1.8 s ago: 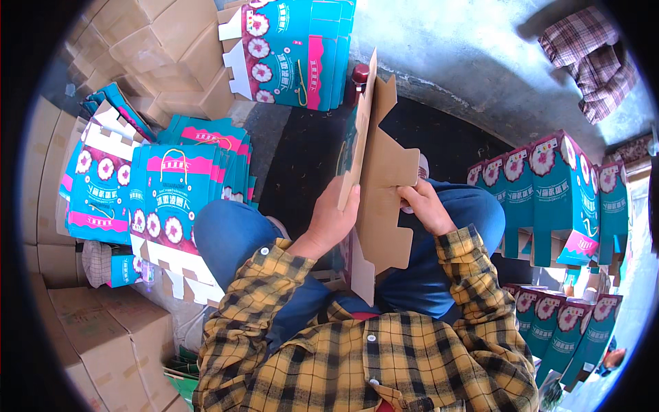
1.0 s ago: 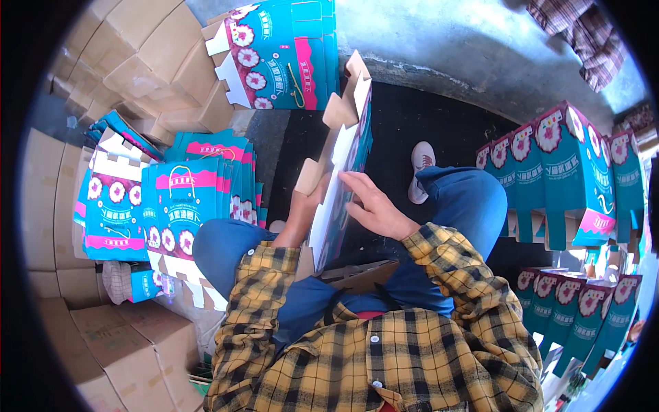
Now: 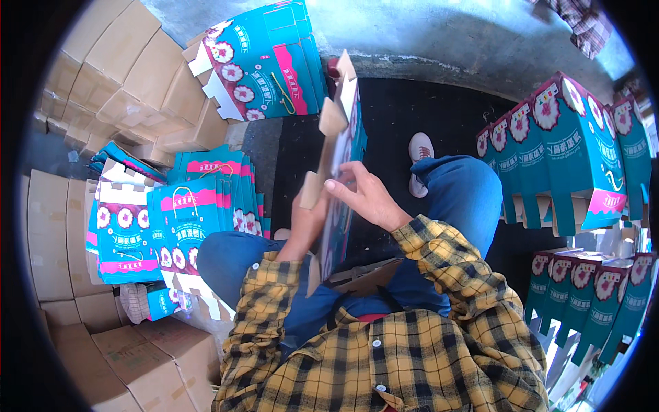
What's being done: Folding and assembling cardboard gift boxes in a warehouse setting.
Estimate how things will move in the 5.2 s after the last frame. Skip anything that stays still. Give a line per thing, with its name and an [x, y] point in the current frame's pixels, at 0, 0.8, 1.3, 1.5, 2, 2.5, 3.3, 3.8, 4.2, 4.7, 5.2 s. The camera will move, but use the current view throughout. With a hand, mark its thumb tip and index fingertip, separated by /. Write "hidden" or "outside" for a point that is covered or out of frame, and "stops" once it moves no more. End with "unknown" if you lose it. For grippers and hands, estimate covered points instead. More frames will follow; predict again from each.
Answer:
teal and pink gift box: [336, 170] [365, 150] [369, 155] [362, 153] [362, 152] [341, 175] [339, 172] [329, 177] [354, 200] [316, 140] [349, 188]
left hand: [327, 183]/[328, 180] [308, 213]/[308, 183] [357, 237]/[350, 196] [356, 258]/[350, 217] [399, 225]/[385, 199] [315, 232]/[317, 221] [335, 221]/[321, 197] [290, 211]/[259, 195] [271, 203]/[291, 199] [241, 206]/[245, 188] [264, 201]/[287, 197]
right hand: [329, 181]/[344, 167] [402, 105]/[396, 113] [398, 107]/[397, 117] [393, 109]/[396, 118] [396, 112]/[396, 119] [411, 98]/[393, 118] [379, 189]/[367, 162] [388, 127]/[396, 112] [405, 132]/[400, 150] [425, 105]/[403, 118] [407, 126]/[403, 139]

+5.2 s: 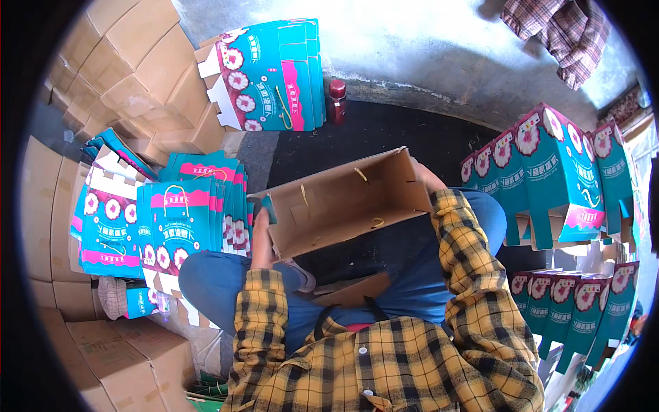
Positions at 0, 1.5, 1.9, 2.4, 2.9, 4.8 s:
teal and pink gift box: [342, 202] [338, 200] [342, 202] [339, 201] [336, 190] [590, 171]
left hand: [261, 206]/[283, 206] [276, 213]/[274, 203] [302, 217]/[287, 208] [296, 216]/[292, 210] [300, 208]/[301, 209] [474, 222]/[471, 207]
right hand: [399, 149]/[394, 161] [383, 181]/[384, 161] [396, 173]/[404, 160] [385, 206]/[387, 181] [381, 166]/[396, 157] [532, 272]/[532, 268]

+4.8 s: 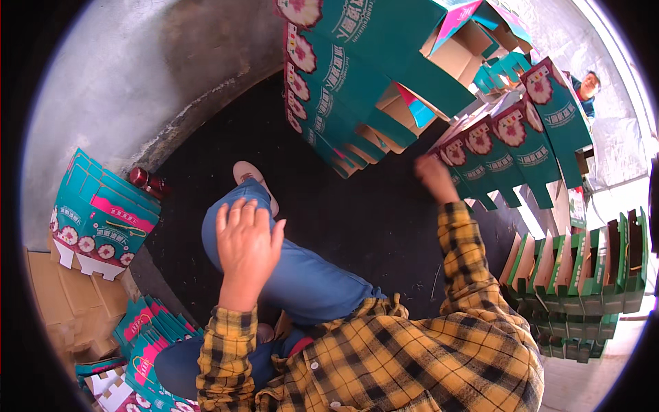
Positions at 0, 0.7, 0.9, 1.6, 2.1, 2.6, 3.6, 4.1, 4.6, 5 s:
teal and pink gift box: [381, 26] [385, 52] [410, 48] [444, 52] [438, 85] [515, 165] [507, 168] [535, 166] [543, 170] [546, 164]
stack of teal gift boxes: [360, 77] [349, 94] [374, 90] [394, 113] [403, 134] [440, 196] [437, 203] [471, 199] [477, 189] [479, 178]
left hand: [276, 221]/[260, 211] [263, 236]/[250, 222] [271, 226]/[261, 211] [272, 236]/[262, 216] [271, 227]/[261, 211] [271, 221]/[263, 207] [269, 217]/[262, 204] [269, 217]/[263, 202] unknown
right hand: [418, 168]/[415, 162] [388, 140]/[372, 147] [389, 144]/[378, 145] [382, 147]/[372, 153] [374, 170]/[365, 178] [431, 229]/[421, 236] [396, 253]/[388, 260] [416, 231]/[408, 230] [429, 214]/[422, 214] [443, 196]/[437, 194]

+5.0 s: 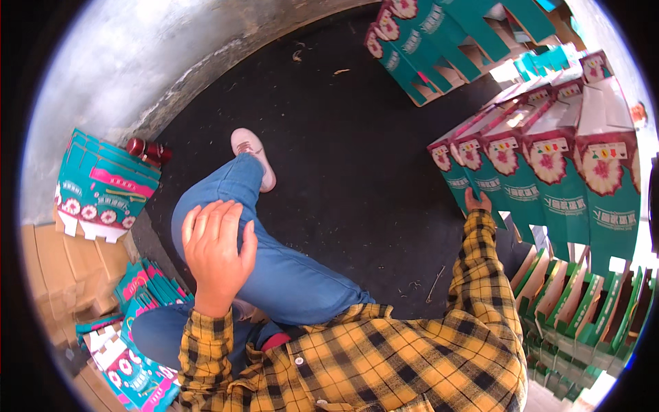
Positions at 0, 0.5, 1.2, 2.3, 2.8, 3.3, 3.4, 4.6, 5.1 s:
teal and pink gift box: [610, 180] [629, 191] stops
stack of teal gift boxes: [525, 175] outside stops
teal and pink gift box: hidden hidden [122, 390] [147, 371] [84, 362] [64, 293] [62, 290] [105, 272] [113, 239]
left hand: [244, 221]/[236, 204] [246, 225]/[234, 208] [170, 321]/[143, 300] [168, 374]/[169, 367] [116, 387]/[115, 386] [97, 323]/[90, 318] [97, 320]/[90, 314] [147, 262]/[121, 241] [175, 289]/[147, 262]
right hand: [482, 188]/[476, 184] [489, 178]/[476, 176] [153, 232]/[138, 222] [161, 254]/[150, 244] [89, 380]/[84, 365] unknown

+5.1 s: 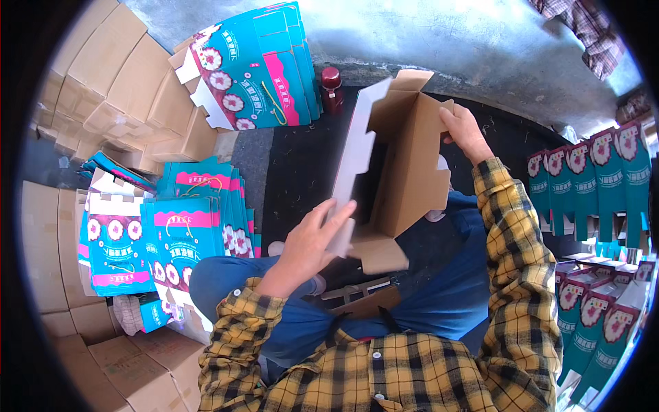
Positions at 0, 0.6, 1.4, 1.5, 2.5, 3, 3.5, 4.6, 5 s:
teal and pink gift box: [391, 170] [381, 175] [391, 171] [385, 170] [340, 185] [343, 183] [357, 220] [353, 191] [348, 190]
left hand: [340, 239]/[350, 201] [368, 246]/[372, 199] [395, 247]/[399, 220] [395, 239]/[395, 213] [342, 234]/[331, 207] [259, 197]/[266, 190] [280, 224]/[292, 222] [311, 211]/[303, 200] [314, 209]/[307, 207]
right hand: [439, 105]/[437, 114] [428, 118]/[424, 120] [425, 121]/[418, 124] [422, 115]/[416, 119] [395, 193]/[378, 172] [425, 120]/[417, 128] [414, 142]/[396, 154] [404, 160]/[410, 156] [411, 121]/[413, 136]

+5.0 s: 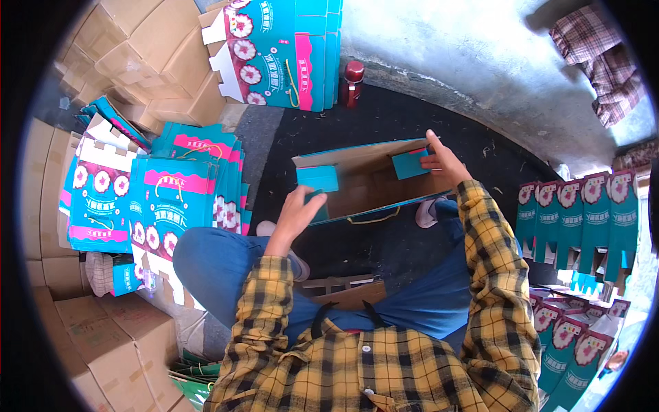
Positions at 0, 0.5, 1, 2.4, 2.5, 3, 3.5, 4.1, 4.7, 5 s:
teal and pink gift box: [366, 180] [373, 184] [365, 186] [380, 181] [377, 180] [471, 169] [490, 211] [503, 202] [478, 188] [478, 188]
left hand: [323, 193]/[313, 190] [297, 189]/[302, 182] [320, 203]/[307, 184] [307, 181]/[314, 186] [309, 178]/[309, 180] [435, 207]/[419, 174] [447, 241]/[450, 218] [373, 236]/[373, 215] [187, 237]/[189, 235] [211, 243]/[214, 240]
right hand: [430, 130]/[425, 144] [411, 177]/[422, 147] [426, 163]/[439, 155] [426, 170]/[440, 163] [426, 174]/[437, 168] [501, 214]/[512, 203] [494, 243]/[504, 243] [474, 215]/[493, 204] [481, 185]/[479, 172] [446, 184]/[437, 162]

